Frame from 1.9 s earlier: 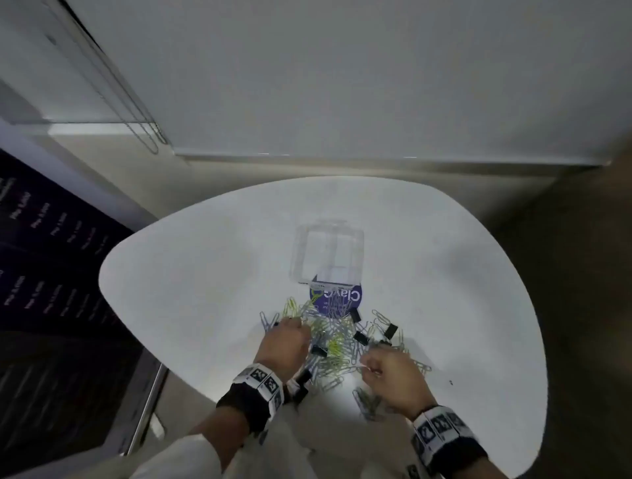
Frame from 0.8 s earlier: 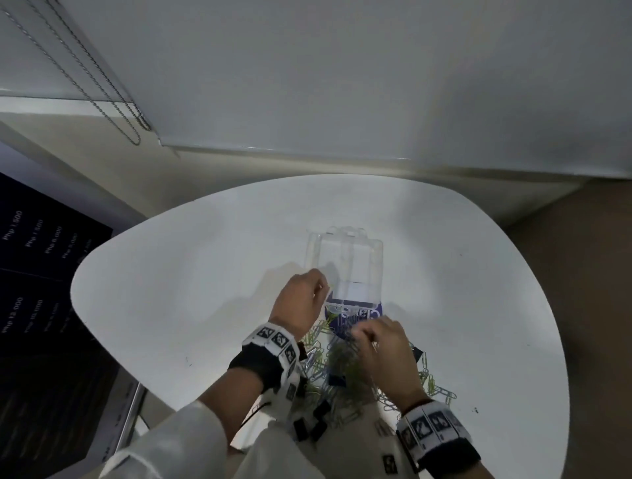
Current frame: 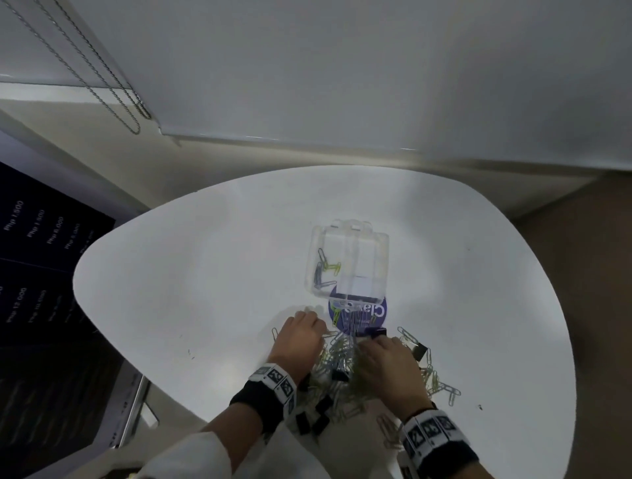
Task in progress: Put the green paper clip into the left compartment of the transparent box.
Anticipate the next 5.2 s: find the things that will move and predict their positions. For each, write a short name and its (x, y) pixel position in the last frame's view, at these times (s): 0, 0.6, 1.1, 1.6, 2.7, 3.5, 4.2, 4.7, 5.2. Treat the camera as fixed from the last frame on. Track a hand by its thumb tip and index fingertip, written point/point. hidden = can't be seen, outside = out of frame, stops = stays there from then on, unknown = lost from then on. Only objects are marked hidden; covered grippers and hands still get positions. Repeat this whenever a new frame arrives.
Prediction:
silver paper clip: hidden hidden (311, 313) (341, 254) hidden hidden hidden hidden hidden
green paper clips: hidden (365, 356) (367, 359) (358, 332) (335, 271) (335, 271) hidden hidden hidden
silver paper clip: hidden hidden hidden hidden hidden (328, 352) (313, 285) hidden hidden
bunch of green and silver paper clips: hidden hidden hidden hidden hidden (370, 367) (337, 267) hidden hidden
left hand: (320, 336)/(323, 327) (308, 335)/(315, 330) (324, 335)/(326, 333) (336, 275)/(335, 269) (325, 361)/(338, 341) (324, 354)/(326, 350) (321, 283)/(321, 276) (300, 368)/(304, 357) (309, 345)/(305, 345)
right hand: (360, 372)/(360, 356) (367, 364)/(362, 362) (368, 366)/(364, 368) (365, 325)/(360, 326) (364, 370)/(363, 370) (371, 377)/(372, 375) (344, 274)/(345, 267) (346, 389)/(347, 382) (349, 371)/(347, 366)

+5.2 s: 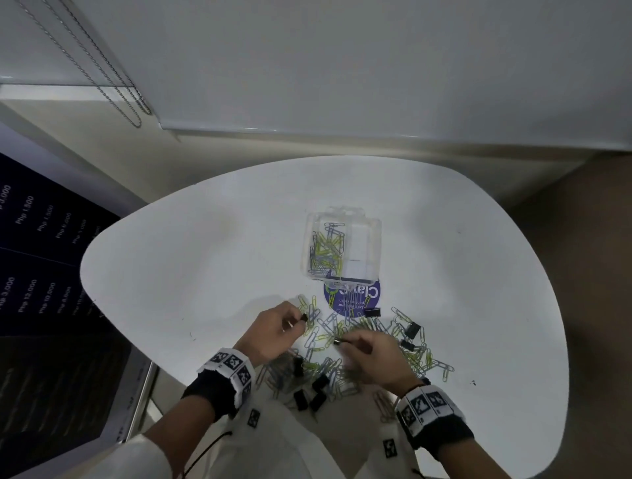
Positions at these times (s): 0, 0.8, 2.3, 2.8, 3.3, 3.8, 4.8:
black binder clip: (304, 317) (285, 285) stops
black binder clip: (338, 342) (403, 295) stops
bunch of green and silver paper clips: hidden hidden hidden (342, 322) (342, 321) (335, 254) hidden
left hand: (303, 322)/(300, 322) (319, 329)/(321, 301) (321, 323)/(335, 296) (319, 351)/(328, 342) (324, 293)/(326, 289) (313, 258)/(318, 251) (302, 369)/(320, 349)
right hand: (343, 346)/(341, 342) (367, 313)/(369, 309) (360, 310)/(356, 308) (347, 337)/(347, 337) (355, 326)/(348, 322) (344, 260)/(342, 250) (357, 326)/(339, 309)

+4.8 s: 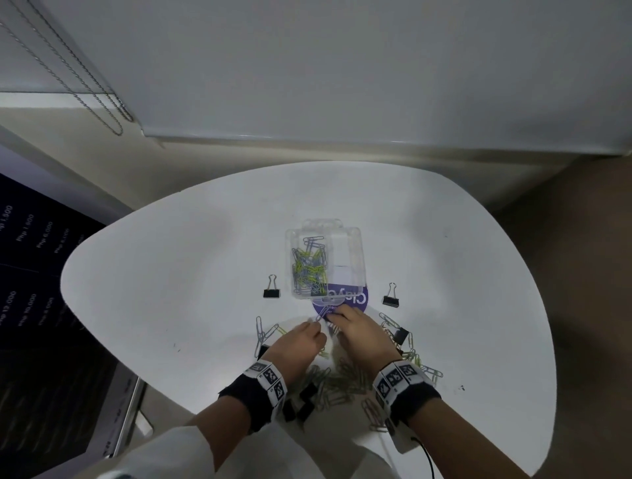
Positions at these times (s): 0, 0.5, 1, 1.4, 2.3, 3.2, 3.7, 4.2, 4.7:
green paper clip: hidden hidden hidden hidden hidden hidden (315, 361) (316, 319) hidden
left hand: (289, 378)/(308, 358) (298, 350)/(312, 325) (292, 344)/(310, 337) (300, 286)/(305, 282) (287, 344)/(293, 330) (292, 316)/(293, 309) (276, 345)/(287, 337) (295, 314)/(295, 315) (296, 329)/(296, 318)
right hand: (345, 333)/(327, 316) (342, 334)/(339, 329) (341, 336)/(337, 338) (327, 289)/(325, 282) (341, 343)/(328, 332) (318, 304)/(313, 298) (324, 358)/(325, 358) (321, 323)/(320, 324) (325, 322)/(320, 317)

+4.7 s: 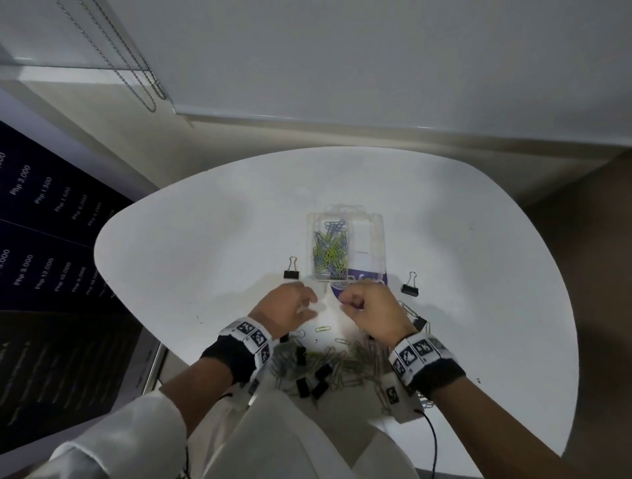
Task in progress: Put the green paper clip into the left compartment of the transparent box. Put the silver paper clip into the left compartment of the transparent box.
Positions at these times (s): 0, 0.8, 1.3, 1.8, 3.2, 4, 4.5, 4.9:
black binder clip: hidden hidden (329, 326) (329, 326) (376, 293) (415, 283) (424, 286) (424, 286)
black binder clip: hidden hidden hidden (284, 336) (294, 337) (305, 322) (297, 261) (292, 255)
black binder clip: hidden hidden hidden hidden (378, 328) (378, 328) (376, 327) (400, 293)
green paper clips: hidden (347, 337) (345, 305) (333, 261) hidden hidden hidden hidden
left hand: (315, 311)/(315, 300) (316, 337)/(321, 336) (326, 250)/(326, 247) (291, 305)/(294, 298) (299, 344)/(291, 316) (308, 333)/(310, 316) (296, 293)/(299, 281) (290, 326)/(292, 319)
right hand: (344, 306)/(339, 301) (354, 342)/(357, 347) (349, 308)/(349, 305) (338, 267)/(335, 261) (384, 296)/(376, 299) (418, 289)/(421, 278) (374, 330)/(375, 323) (397, 298)/(398, 291)

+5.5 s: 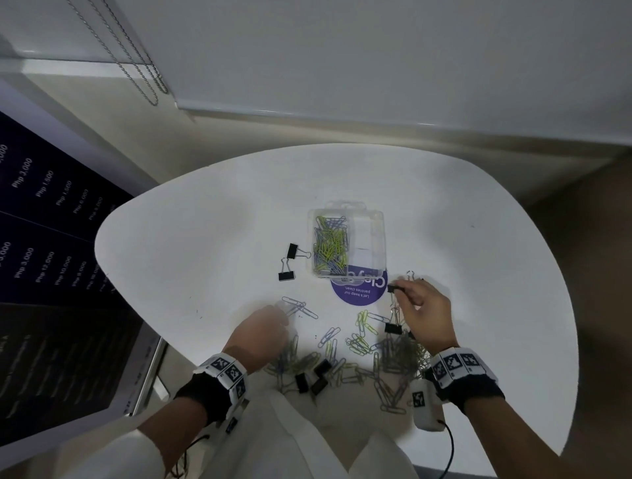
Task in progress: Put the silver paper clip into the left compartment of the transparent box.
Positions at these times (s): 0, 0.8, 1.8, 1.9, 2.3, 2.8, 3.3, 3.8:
black binder clip: (393, 288) (416, 278) stops
left hand: (287, 332)/(288, 326) (301, 327)/(298, 329) (295, 296)/(295, 283) (301, 314)/(301, 292) (293, 328)/(300, 312) (326, 260)/(326, 257) (279, 349)/(280, 335) (289, 367)/(287, 341)
right hand: (398, 294)/(393, 284) (350, 346)/(351, 323) (331, 275)/(328, 270) (333, 302)/(329, 295) (359, 328)/(355, 329) (349, 303)/(345, 295) (326, 308)/(321, 300) (333, 342)/(324, 329)

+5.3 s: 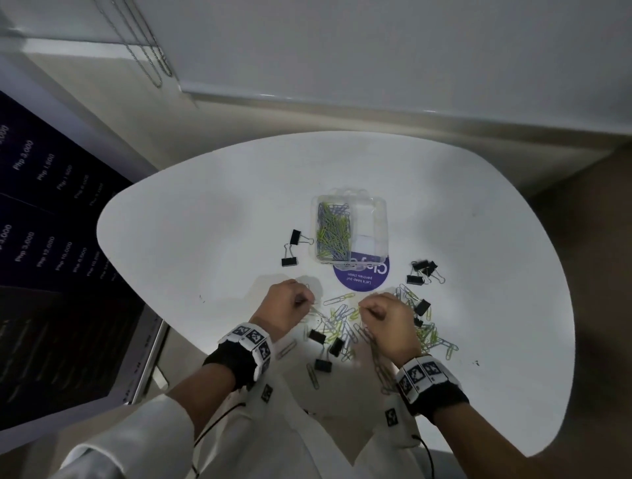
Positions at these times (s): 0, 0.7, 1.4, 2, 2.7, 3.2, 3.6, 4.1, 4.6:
silver paper clips: hidden hidden hidden hidden hidden (341, 321) (350, 310) (339, 256) hidden
left hand: (306, 303)/(314, 303) (316, 271)/(319, 264) (299, 314)/(307, 311) (318, 256)/(322, 251) (307, 325)/(311, 318) (311, 315)/(322, 303) (310, 299)/(314, 299) (318, 251)/(320, 244) (308, 343)/(306, 331)
right hand: (363, 312)/(359, 308) (354, 266)/(349, 258) (357, 312)/(356, 320) (353, 251)/(350, 248) (345, 335)/(337, 306) (347, 324)/(346, 321) (352, 308)/(353, 312) (342, 259)/(339, 251) (340, 349)/(342, 346)

